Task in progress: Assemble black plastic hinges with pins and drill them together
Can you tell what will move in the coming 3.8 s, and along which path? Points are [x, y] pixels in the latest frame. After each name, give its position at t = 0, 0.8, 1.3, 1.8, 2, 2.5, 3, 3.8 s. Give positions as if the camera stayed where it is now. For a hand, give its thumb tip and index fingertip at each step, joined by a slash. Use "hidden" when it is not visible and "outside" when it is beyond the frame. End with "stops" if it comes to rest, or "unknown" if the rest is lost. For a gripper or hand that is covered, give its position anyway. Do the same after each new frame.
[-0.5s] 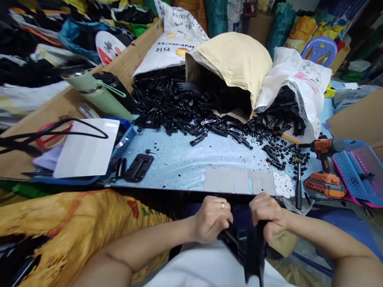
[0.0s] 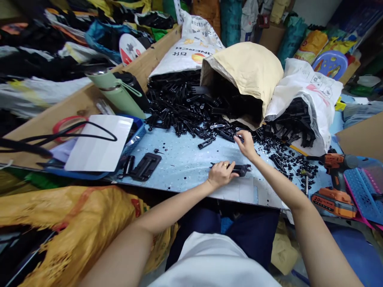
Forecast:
black plastic hinge: [232, 168] [221, 146] stops
black plastic hinge: [235, 172] [222, 150] stops
long black plastic hinge arm: [238, 137] [228, 114] [245, 182] [241, 181] [240, 181] [235, 185] [233, 185] [228, 186]
small black plastic hinge piece: hidden [165, 122] [220, 178] [232, 176] [236, 177] [223, 182] hidden hidden
left hand: [240, 175]/[235, 162] [170, 123]/[171, 120] [216, 181]/[222, 178] [231, 180]/[234, 171] [233, 179]/[237, 169] [223, 185]/[224, 170] [224, 183]/[232, 180] [241, 194]/[241, 185]
right hand: [234, 136]/[233, 136] [225, 120]/[227, 112] [247, 186]/[246, 178] [238, 181]/[232, 168] [239, 183]/[235, 168] [273, 134]/[269, 132] [278, 139]/[273, 135] [248, 199]/[252, 196]

